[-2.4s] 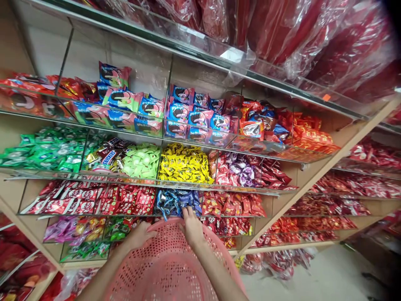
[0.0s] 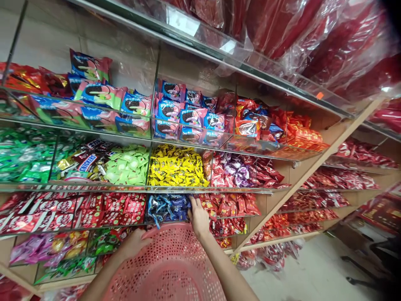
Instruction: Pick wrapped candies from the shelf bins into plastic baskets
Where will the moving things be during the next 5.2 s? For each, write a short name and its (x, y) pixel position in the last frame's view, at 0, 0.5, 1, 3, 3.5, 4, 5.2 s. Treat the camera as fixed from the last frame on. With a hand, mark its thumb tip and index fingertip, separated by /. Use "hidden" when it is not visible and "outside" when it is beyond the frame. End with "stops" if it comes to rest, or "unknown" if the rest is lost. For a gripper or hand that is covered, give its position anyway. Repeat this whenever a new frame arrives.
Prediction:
pink perforated plastic basket: (169, 268) (167, 299) outside hidden (173, 266) (170, 259) (174, 266)
first handful of blue wrapped candies: hidden (192, 232) (173, 267) hidden (175, 266) stops
right hand: (192, 209)/(190, 196) (191, 237)/(190, 222) (171, 262)/(180, 251) (187, 210)/(189, 204) (181, 213)/(186, 202) (190, 211)/(186, 205) (191, 212)/(189, 206)

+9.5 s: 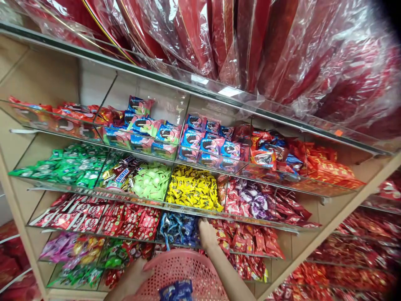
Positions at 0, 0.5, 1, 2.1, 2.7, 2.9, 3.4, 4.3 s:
pink perforated plastic basket: hidden outside outside outside outside (176, 298) (191, 273) (189, 292)
right hand: (205, 226)/(200, 224) (199, 281)/(200, 287) (195, 270)/(197, 274) (203, 262)/(203, 252) (215, 277)/(217, 268) (218, 281)/(219, 267) (229, 287)/(229, 268) (226, 275)/(227, 264)

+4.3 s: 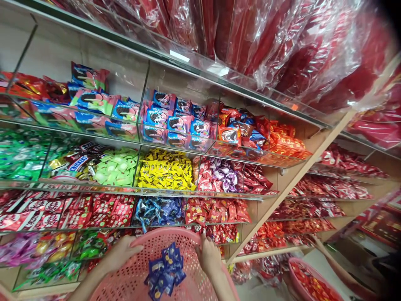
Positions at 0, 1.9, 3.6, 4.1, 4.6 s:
pink perforated plastic basket: (164, 269) hidden (168, 274) outside outside
handful of dark blue wrapped candies: hidden (158, 215) hidden outside outside
right hand: (199, 247)/(201, 238) (146, 223)/(155, 207) unknown

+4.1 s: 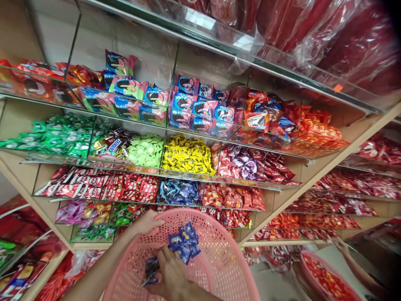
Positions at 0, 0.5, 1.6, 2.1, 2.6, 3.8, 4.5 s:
pink perforated plastic basket: (183, 263) (184, 267) (169, 242) (176, 229) (177, 228) (174, 228) (174, 229)
handful of dark blue wrapped candies: (152, 270) (155, 263) (158, 258) hidden hidden hidden hidden
right hand: (147, 291)/(151, 256) (153, 281)/(157, 247) (178, 197)/(184, 183) (175, 188)/(179, 178) (177, 184)/(171, 175) (176, 184)/(176, 176) (183, 183)/(183, 182)

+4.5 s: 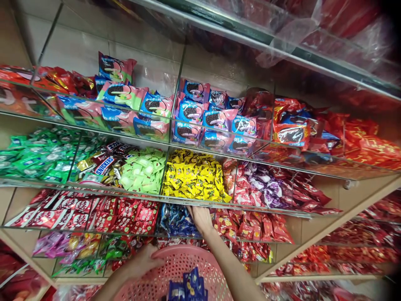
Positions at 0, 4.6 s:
pink perforated plastic basket: (177, 276) (175, 288)
left hand: (165, 261)/(156, 264) outside/(181, 294)
right hand: (189, 207)/(189, 205) (228, 284)/(227, 277)

